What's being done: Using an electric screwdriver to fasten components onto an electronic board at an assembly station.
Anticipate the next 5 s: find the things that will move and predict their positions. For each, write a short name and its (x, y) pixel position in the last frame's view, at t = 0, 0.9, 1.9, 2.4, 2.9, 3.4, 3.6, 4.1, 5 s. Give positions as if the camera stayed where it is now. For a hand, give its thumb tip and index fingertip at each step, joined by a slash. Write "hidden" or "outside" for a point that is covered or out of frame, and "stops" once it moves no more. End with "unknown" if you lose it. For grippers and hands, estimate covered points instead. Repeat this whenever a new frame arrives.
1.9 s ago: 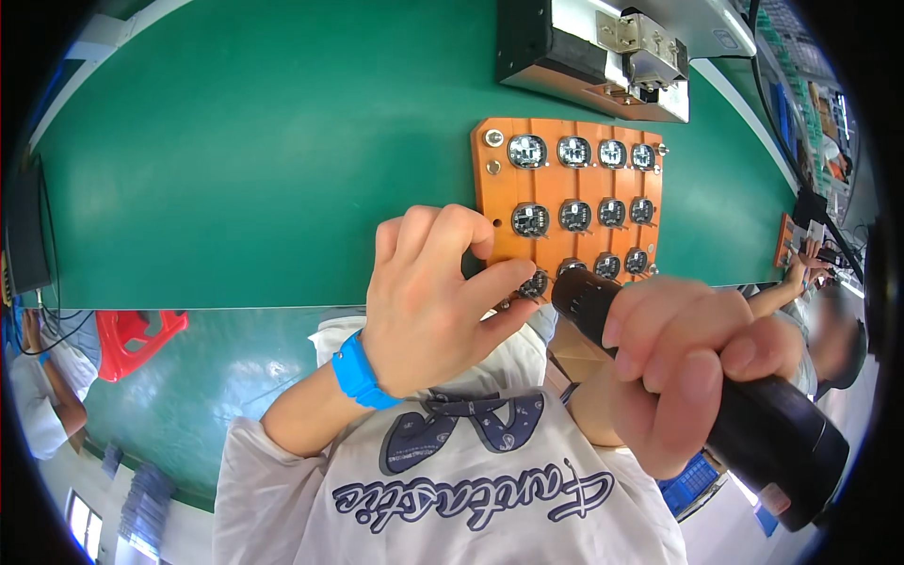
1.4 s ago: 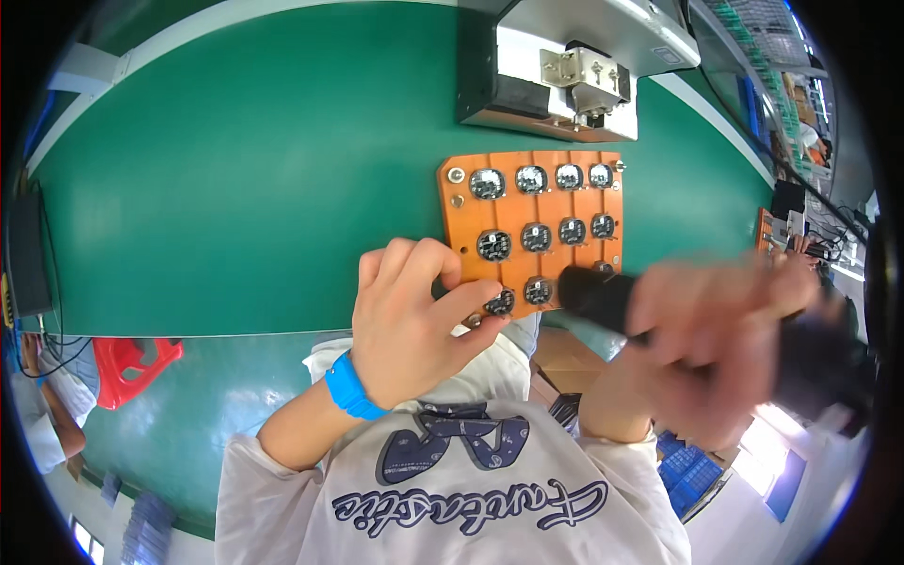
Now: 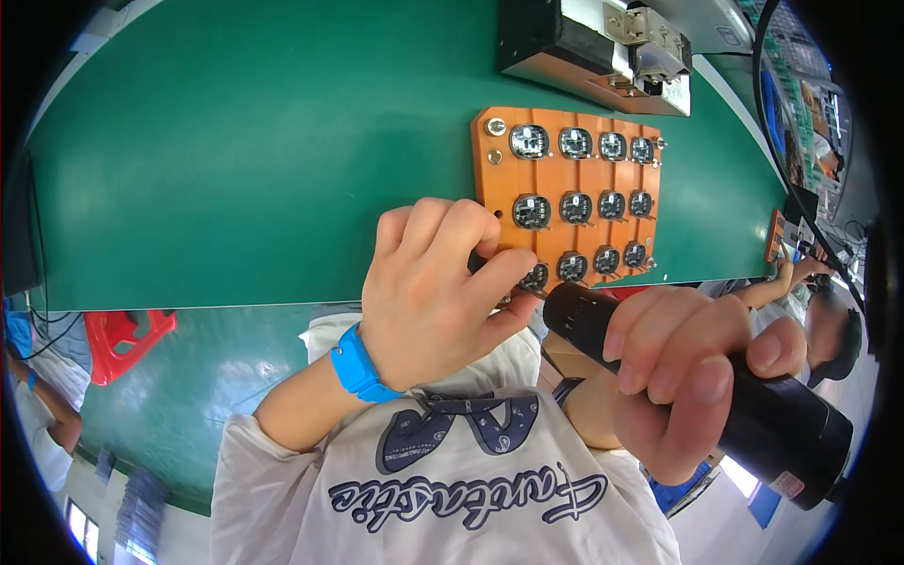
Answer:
black electric screwdriver: (699, 381) (796, 230) (767, 244) (744, 231) (764, 235) (775, 148) (774, 253) (748, 259) (772, 252)

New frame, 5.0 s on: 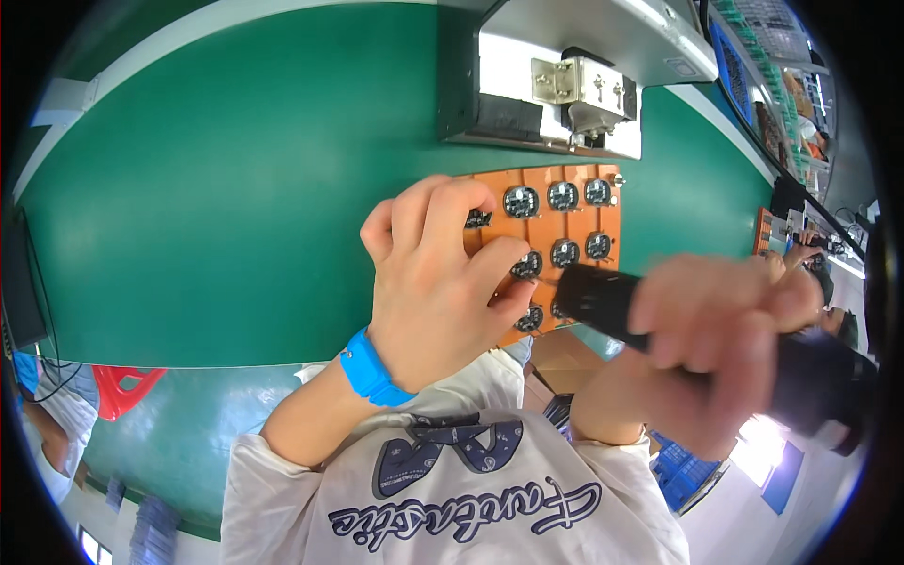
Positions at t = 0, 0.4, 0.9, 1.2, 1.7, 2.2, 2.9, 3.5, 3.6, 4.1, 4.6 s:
black electric screwdriver: (720, 342) (735, 155) (736, 103) (733, 343) (698, 397) (697, 399) (773, 136) (702, 430) (692, 421) (684, 407) (673, 431)
left hand: (500, 286)/(513, 262) (500, 285)/(515, 249) (499, 288)/(521, 248) (498, 339)/(512, 292) (510, 334)/(527, 307) (509, 335)/(531, 307) (519, 331)/(528, 303) (513, 325)/(527, 304) (510, 324)/(528, 304) (505, 324)/(533, 302) (500, 316)/(523, 297)
right hand: (764, 322)/(782, 277) (814, 162)/(785, 141) unknown

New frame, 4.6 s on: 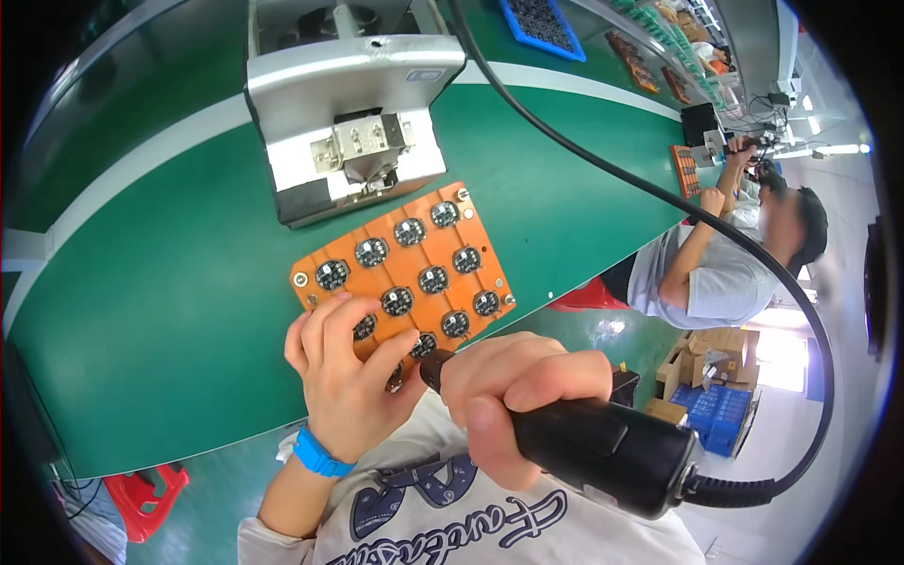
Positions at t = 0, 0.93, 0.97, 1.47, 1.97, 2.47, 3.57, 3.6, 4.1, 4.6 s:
black electric screwdriver: (554, 427) (509, 129) (526, 150) (561, 180) (579, 186) (663, 53) (573, 178) (567, 178) (544, 173) (549, 174)
left hand: (404, 365)/(411, 342) (411, 357)/(391, 318) (408, 345)/(389, 305) (406, 285)/(403, 249) (407, 277)/(403, 245) (399, 271)/(388, 239) (412, 262)/(397, 231) stops
right hand: (456, 402)/(517, 386) (548, 154)/(507, 83) (569, 148)/(528, 75) (509, 135)/(531, 73) (622, 124)/(616, 78) (780, 52)/(747, 42) (549, 129)/(568, 60) (538, 131)/(557, 63) (507, 130)/(531, 66) (489, 128)/(508, 79)

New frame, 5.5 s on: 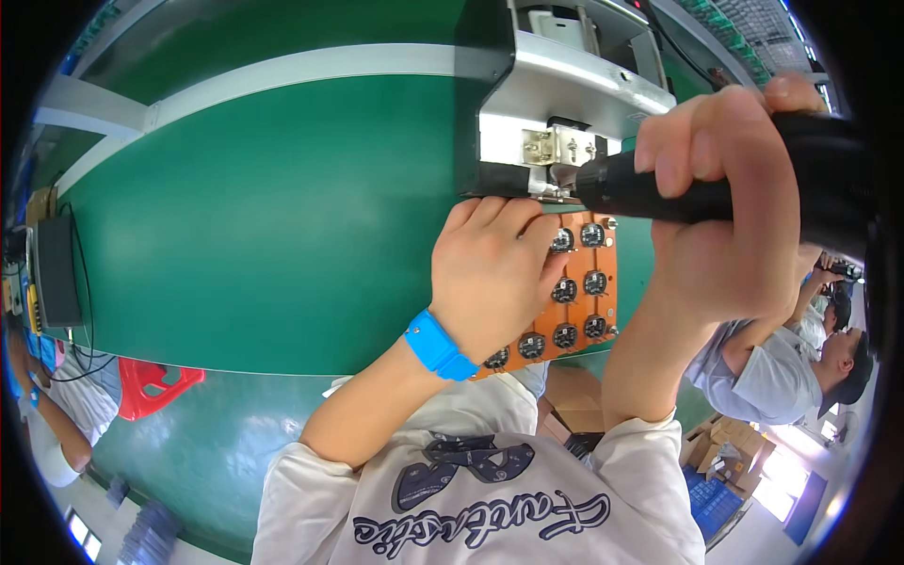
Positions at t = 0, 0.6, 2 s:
black electric screwdriver: (727, 184) (706, 258) (737, 237)
right hand: (723, 167)/(714, 101) (669, 209)/(709, 160) (797, 267)/(801, 148)

